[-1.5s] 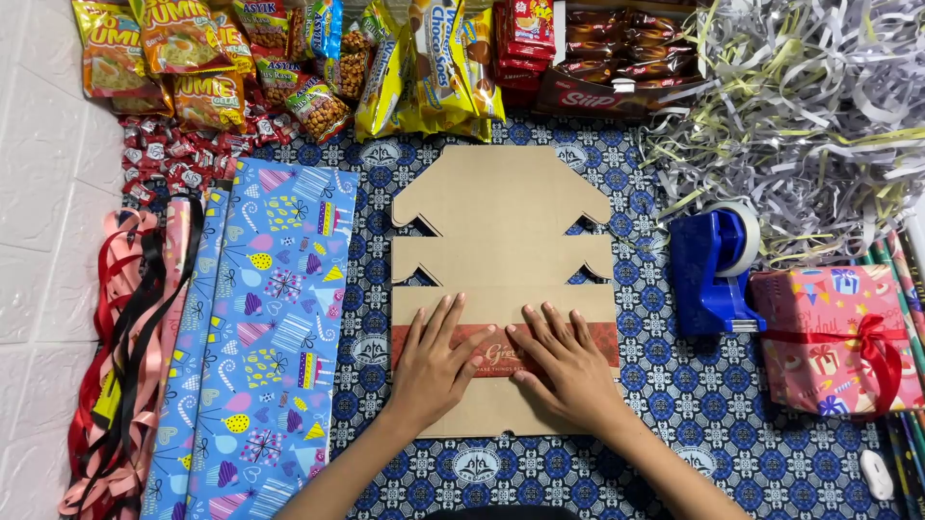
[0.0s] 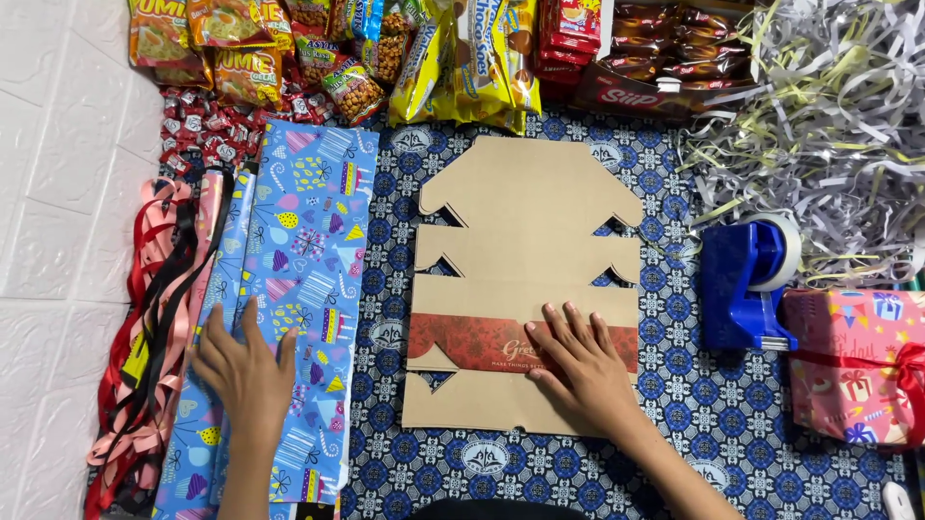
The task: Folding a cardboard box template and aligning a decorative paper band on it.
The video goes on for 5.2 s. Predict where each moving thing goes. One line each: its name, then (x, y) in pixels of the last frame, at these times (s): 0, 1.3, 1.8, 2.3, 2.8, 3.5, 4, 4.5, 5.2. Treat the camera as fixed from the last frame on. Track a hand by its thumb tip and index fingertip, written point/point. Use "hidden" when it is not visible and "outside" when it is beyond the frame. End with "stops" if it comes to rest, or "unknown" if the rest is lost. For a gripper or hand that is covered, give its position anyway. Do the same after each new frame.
blue birthday wrapping paper: (296, 311) (263, 335) (275, 329) stops
left hand: (293, 329)/(251, 303) (339, 361)/(320, 319) (521, 360)/(531, 314) (491, 407)/(513, 357) (520, 419)/(508, 364) (519, 420)/(505, 363) (517, 422)/(506, 366) (514, 422)/(500, 367) (511, 418)/(500, 367)
right hand: (533, 373)/(531, 322) (533, 371)/(532, 321) (531, 372)/(527, 326) (535, 371)/(538, 328) (516, 407)/(515, 358) (519, 407)/(516, 365) (522, 409)/(518, 366) (545, 410)/(522, 365) (553, 411)/(537, 369)

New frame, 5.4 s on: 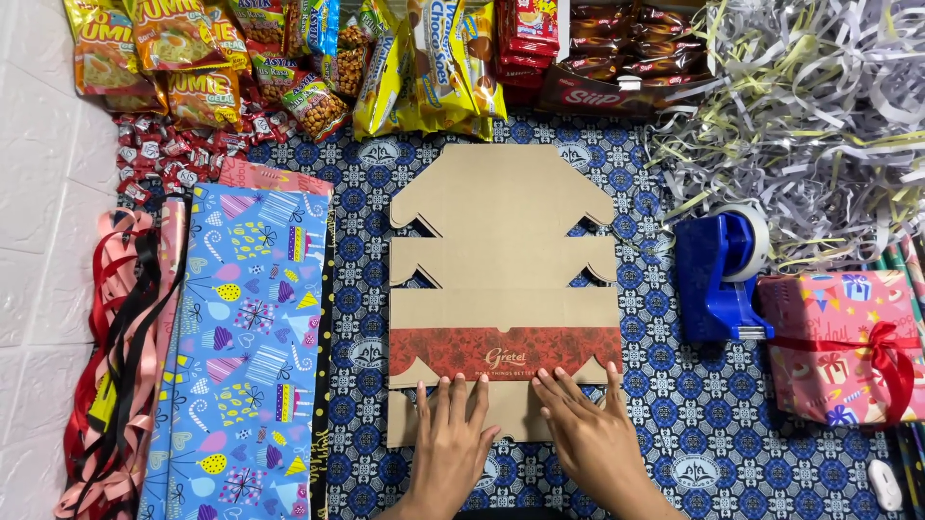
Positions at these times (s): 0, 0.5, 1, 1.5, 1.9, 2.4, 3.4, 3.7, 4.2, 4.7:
cardboard box template with red band: (504, 290) (504, 290) (505, 290) (504, 288) (505, 289) (507, 287) (506, 286) (507, 286) (497, 287) (508, 272)
left hand: (502, 430)/(483, 379) (503, 431)/(485, 379) (504, 433)/(484, 379) (501, 431)/(484, 378) (498, 431)/(484, 384) (499, 425)/(486, 375) (479, 396)/(480, 369) (481, 397)/(483, 365) (448, 380)/(465, 363) (472, 367)/(503, 335)
right hand: (548, 417)/(535, 381) (549, 413)/(538, 378) (558, 407)/(548, 377) (566, 407)/(559, 375) (521, 427)/(509, 383) (533, 419)/(509, 380) (548, 375)/(544, 344) (550, 362)/(539, 354) (563, 357)/(529, 341) (573, 338)/(543, 330)

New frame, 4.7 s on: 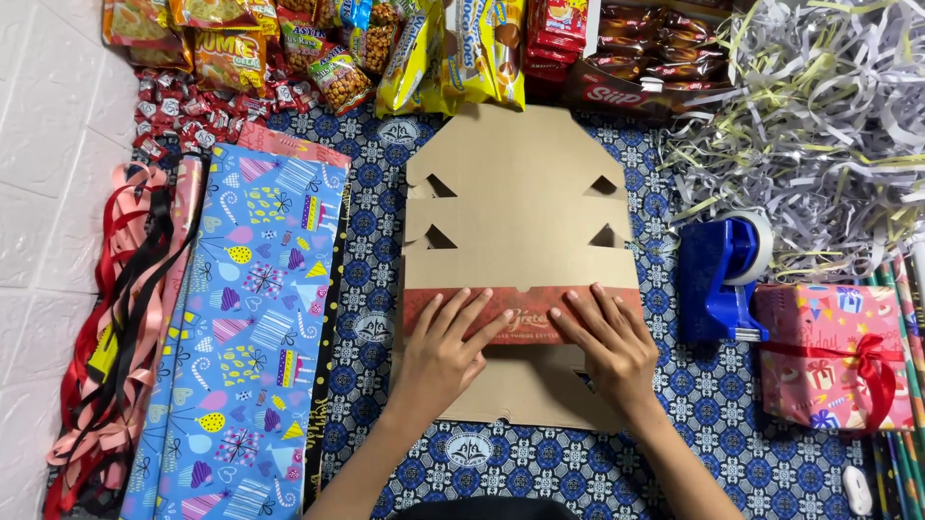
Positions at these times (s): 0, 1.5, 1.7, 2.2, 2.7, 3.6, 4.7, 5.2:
cardboard box template with red band: (520, 254) (515, 260) (516, 261) (512, 262) (516, 261) (519, 268) (515, 312) (515, 317)
left hand: (477, 346)/(511, 315) (515, 337)/(520, 313) (539, 314)/(544, 278) (545, 316)/(548, 275) (548, 324)/(540, 306) (547, 327)/(535, 312) (563, 422)/(550, 403) (558, 489)/(551, 460)
right hand: (579, 322)/(550, 313) (554, 340)/(539, 317) (556, 336)/(541, 317) (581, 285)/(567, 275) (544, 130)/(546, 111) (563, 161)/(567, 154) (572, 387)/(535, 370) (578, 403)/(525, 370)

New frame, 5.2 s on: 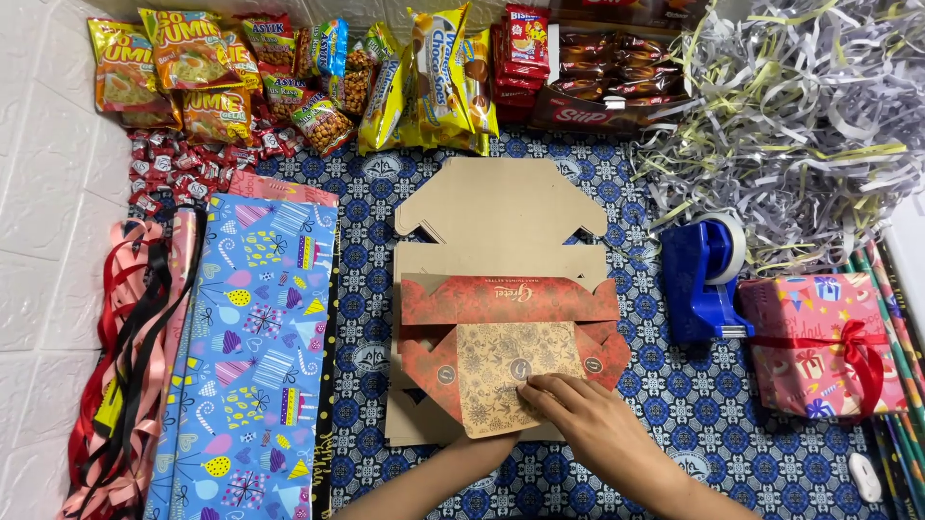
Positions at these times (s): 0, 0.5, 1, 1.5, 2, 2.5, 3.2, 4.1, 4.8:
left hand: (571, 506)/(560, 476) (541, 445)/(533, 389) (531, 322)/(517, 274) (517, 327)/(512, 278) (516, 330)/(512, 280) (510, 315)/(504, 273) (505, 310)/(503, 273) (509, 312)/(477, 268) (507, 312)/(465, 272)
right hand: (576, 416)/(520, 388) (574, 419)/(520, 389) (554, 418)/(511, 382) (526, 345)/(521, 306) (509, 325)/(521, 277) (513, 316)/(530, 274) (516, 311)/(513, 276) (515, 312)/(520, 271) (515, 312)/(529, 270)

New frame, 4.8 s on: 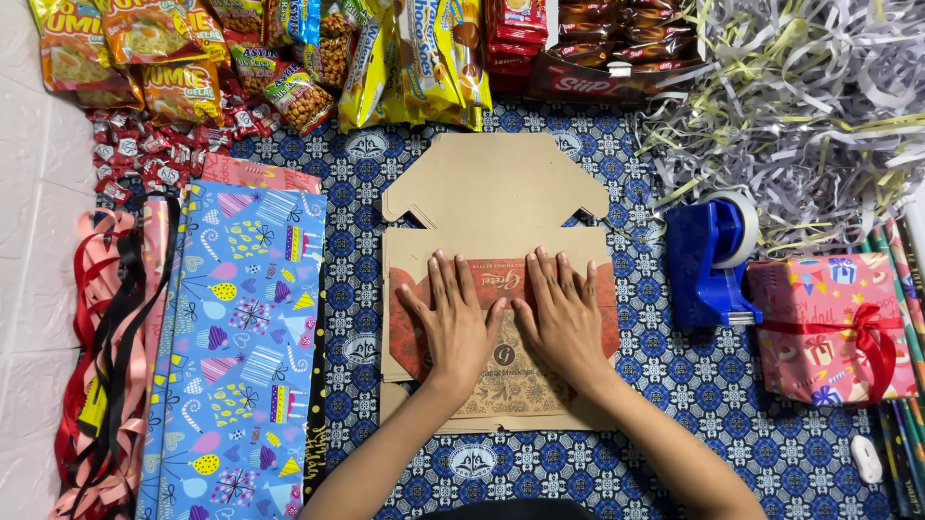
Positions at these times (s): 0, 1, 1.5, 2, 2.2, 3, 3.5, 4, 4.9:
left hand: (505, 300)/(460, 259) (505, 299)/(493, 259) (504, 299)/(492, 255) (506, 301)/(492, 256) (506, 300)/(490, 258) (505, 299)/(500, 256) stops
right hand: (514, 300)/(528, 255) (519, 302)/(501, 261) (512, 300)/(499, 263) (511, 298)/(516, 257) (511, 299)/(518, 257) (515, 302)/(505, 262) (516, 299)/(518, 257) (516, 301)/(512, 260) (512, 301)/(520, 257)

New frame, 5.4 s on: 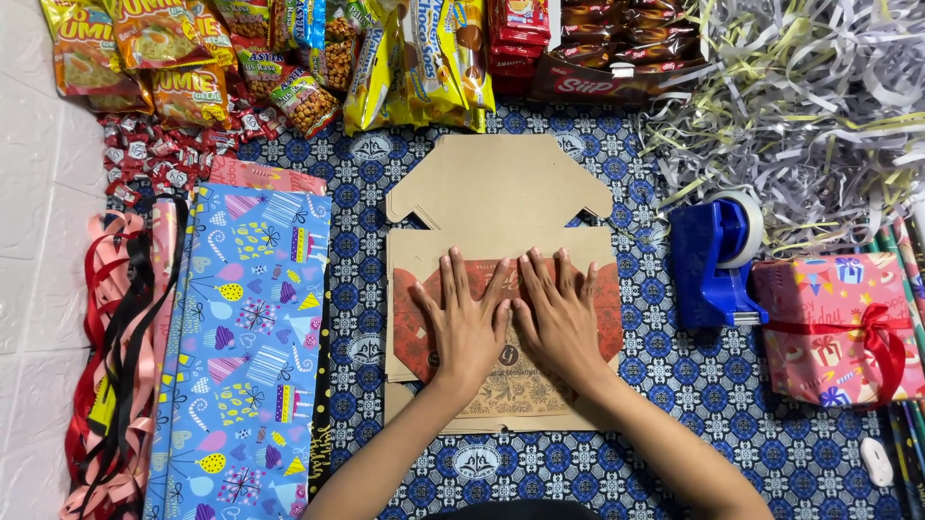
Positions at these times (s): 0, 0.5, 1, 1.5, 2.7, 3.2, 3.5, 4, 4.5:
cardboard box template with red band: (506, 328) (506, 327) (507, 328) (508, 331) (504, 282) (504, 295) stops
left hand: (506, 301)/(507, 258) (507, 301)/(504, 258) (510, 300)/(495, 258) (472, 286)/(459, 252) (513, 314)/(516, 266) (514, 312)/(514, 269) (529, 307)/(507, 317) (513, 336)/(511, 328) (496, 304)/(505, 285)
right hand: (516, 301)/(521, 259) (518, 299)/(515, 259) (521, 307)/(522, 263) (518, 416)/(500, 349) (540, 164)/(534, 147) (546, 252)/(517, 233) (529, 291)/(507, 278) (537, 299)/(513, 273) (512, 321)/(511, 284)

